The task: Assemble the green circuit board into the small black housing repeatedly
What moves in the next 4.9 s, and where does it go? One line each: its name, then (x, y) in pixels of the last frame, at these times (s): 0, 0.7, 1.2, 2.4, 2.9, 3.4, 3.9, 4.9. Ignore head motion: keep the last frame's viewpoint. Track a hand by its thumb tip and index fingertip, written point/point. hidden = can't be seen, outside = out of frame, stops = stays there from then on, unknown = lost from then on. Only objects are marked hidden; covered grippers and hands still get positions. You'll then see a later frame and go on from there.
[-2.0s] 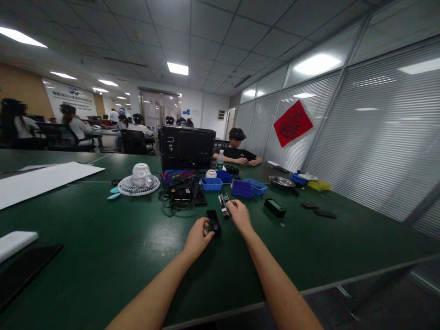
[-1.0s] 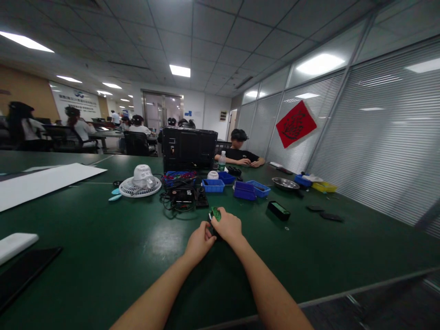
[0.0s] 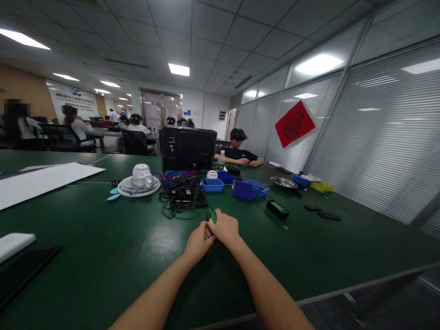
small black housing: (210, 224) (216, 228) (207, 228) (164, 224) (139, 227) (145, 230) (174, 235) (237, 214)
green circuit board: (212, 218) (215, 222) (207, 223) (165, 220) (139, 221) (143, 224) (173, 230) (239, 211)
left hand: (213, 237)/(211, 230) (212, 237)/(211, 226) (202, 225)/(203, 216) (168, 225)/(160, 211) (135, 212)/(122, 211) (143, 215)/(146, 211) (170, 223)/(166, 214) (190, 233)/(194, 225)
right hand: (212, 220)/(216, 215) (225, 211)/(225, 216) (213, 221)/(213, 228) (207, 230)/(202, 230) (208, 230)/(202, 229) (212, 218)/(207, 218) (206, 221)/(202, 222) (237, 217)/(241, 216)

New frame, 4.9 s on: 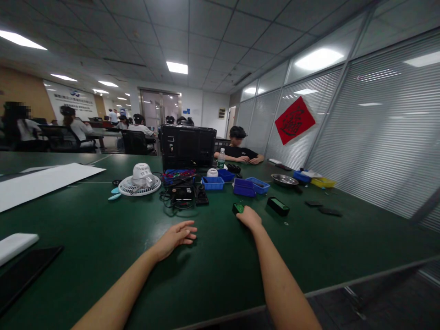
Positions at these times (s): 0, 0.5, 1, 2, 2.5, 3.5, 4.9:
small black housing: (238, 211) (238, 212) (235, 213) (230, 212) (237, 204) (200, 226) (210, 222)
green circuit board: (239, 208) (238, 210) hidden hidden (233, 216) (233, 216) (228, 213)
left hand: (191, 231)/(195, 223) (192, 230)/(195, 224) (192, 230)/(195, 224) (192, 230)/(195, 225) (192, 230)/(195, 225) (198, 239)/(199, 236) (207, 235)/(210, 228)
right hand: (238, 215)/(242, 213) (237, 216)/(245, 210) (236, 220)/(242, 210) (227, 219)/(235, 209) (236, 207)/(242, 199) (209, 219)/(208, 211) (227, 216)/(233, 215)

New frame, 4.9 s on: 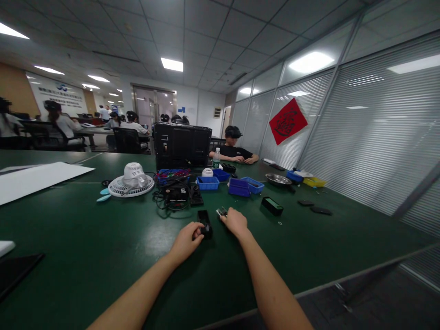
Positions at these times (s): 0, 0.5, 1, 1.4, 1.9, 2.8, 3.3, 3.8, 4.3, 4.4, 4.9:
green circuit board: (223, 214) (218, 217) (219, 206) (208, 213) (207, 216) (205, 220) stops
left hand: (201, 237)/(205, 230) (201, 236)/(205, 229) (204, 239)/(208, 228) (199, 234)/(195, 217) stops
right hand: (222, 217)/(228, 215) (219, 223)/(224, 217) (220, 207)/(223, 205) (210, 214)/(210, 210) (207, 218)/(209, 213) (203, 225)/(208, 218) (202, 226)/(206, 218) (203, 228)/(205, 218) (202, 228)/(204, 217) (202, 228)/(204, 217) (200, 231)/(203, 213)

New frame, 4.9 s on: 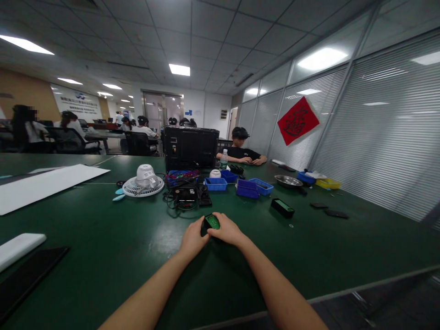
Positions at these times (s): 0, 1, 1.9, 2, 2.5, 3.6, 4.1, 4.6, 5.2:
small black housing: (209, 225) (205, 228) (174, 226) (170, 225) (152, 225) (164, 230) (193, 233) (210, 232) (221, 220)
green circuit board: (212, 222) (204, 226) (173, 225) (169, 223) (150, 222) (164, 226) (192, 228) (210, 228) (223, 216)
left hand: (208, 234)/(204, 217) (210, 232)/(201, 217) (175, 231)/(169, 217) (172, 230)/(166, 217) (153, 227)/(142, 217) (163, 224)/(159, 217) (187, 232)/(185, 219) (203, 234)/(204, 220) (199, 236)/(207, 227)
right hand: (209, 231)/(212, 214) (211, 227)/(208, 216) (208, 228)/(206, 218) (208, 227)/(206, 219) (208, 229)/(205, 221) (219, 217)/(216, 214) (217, 217)/(215, 216) (218, 216)/(215, 216) (221, 223)/(226, 209)

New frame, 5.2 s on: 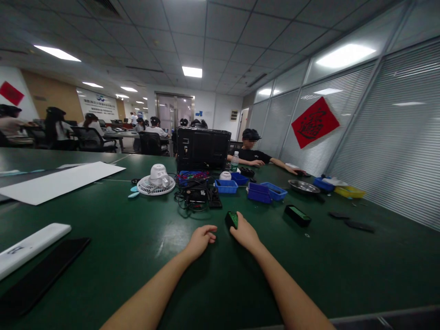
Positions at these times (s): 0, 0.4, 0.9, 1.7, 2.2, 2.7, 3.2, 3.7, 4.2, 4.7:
small black housing: (232, 224) (243, 220) (254, 218) (263, 220) (254, 219) (269, 208) (229, 223) (223, 230) stops
green circuit board: (234, 220) (245, 217) (255, 217) (259, 220) (259, 220) (260, 221) (260, 221) (257, 219) (258, 220) (252, 220)
left hand: (209, 239)/(217, 229) (211, 237)/(218, 231) (211, 238)/(217, 232) (213, 237)/(219, 232) (213, 237)/(218, 232) (214, 237)/(218, 232) (222, 242)/(224, 228) (220, 241)/(223, 240) (222, 246)/(227, 240) (220, 243)/(223, 232)
right hand: (232, 227)/(237, 212) (244, 225)/(248, 218) (256, 225)/(263, 218) (264, 224)/(270, 223) (253, 224)/(261, 217) (265, 213)/(276, 203) (235, 217)/(233, 215) (261, 213)/(261, 211) (256, 224)/(263, 220) (253, 221)/(258, 223)

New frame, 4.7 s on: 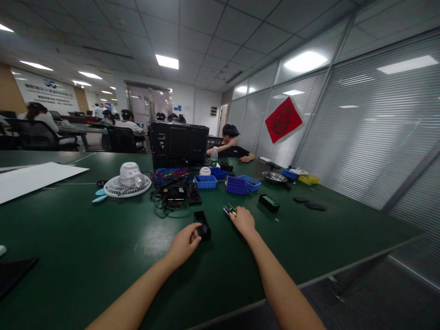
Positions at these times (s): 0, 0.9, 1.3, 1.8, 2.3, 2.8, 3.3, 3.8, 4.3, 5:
small black housing: (203, 225) (206, 223) (206, 223) (205, 223) (205, 223) (205, 221) (193, 226) (167, 230) (102, 236) (118, 238)
green circuit board: (230, 212) (223, 205) (209, 212) (207, 217) (207, 218) (207, 219) (193, 224) (165, 228) (101, 233) (118, 233)
left hand: (199, 239)/(202, 227) (205, 254)/(215, 239) (205, 252)/(214, 241) (205, 253)/(214, 241) (205, 253)/(214, 241) (199, 236)/(202, 227) (196, 237)/(190, 218) (164, 242)/(153, 221) (109, 236)/(80, 229) (120, 218)/(126, 221)
right hand: (231, 213)/(235, 214) (224, 209)/(227, 207) (210, 217)/(212, 210) (208, 222)/(211, 217) (208, 223)/(212, 217) (208, 220)/(210, 221) (203, 223)/(198, 232) (202, 228)/(201, 233) (202, 233)/(199, 235) (202, 220)/(200, 223)

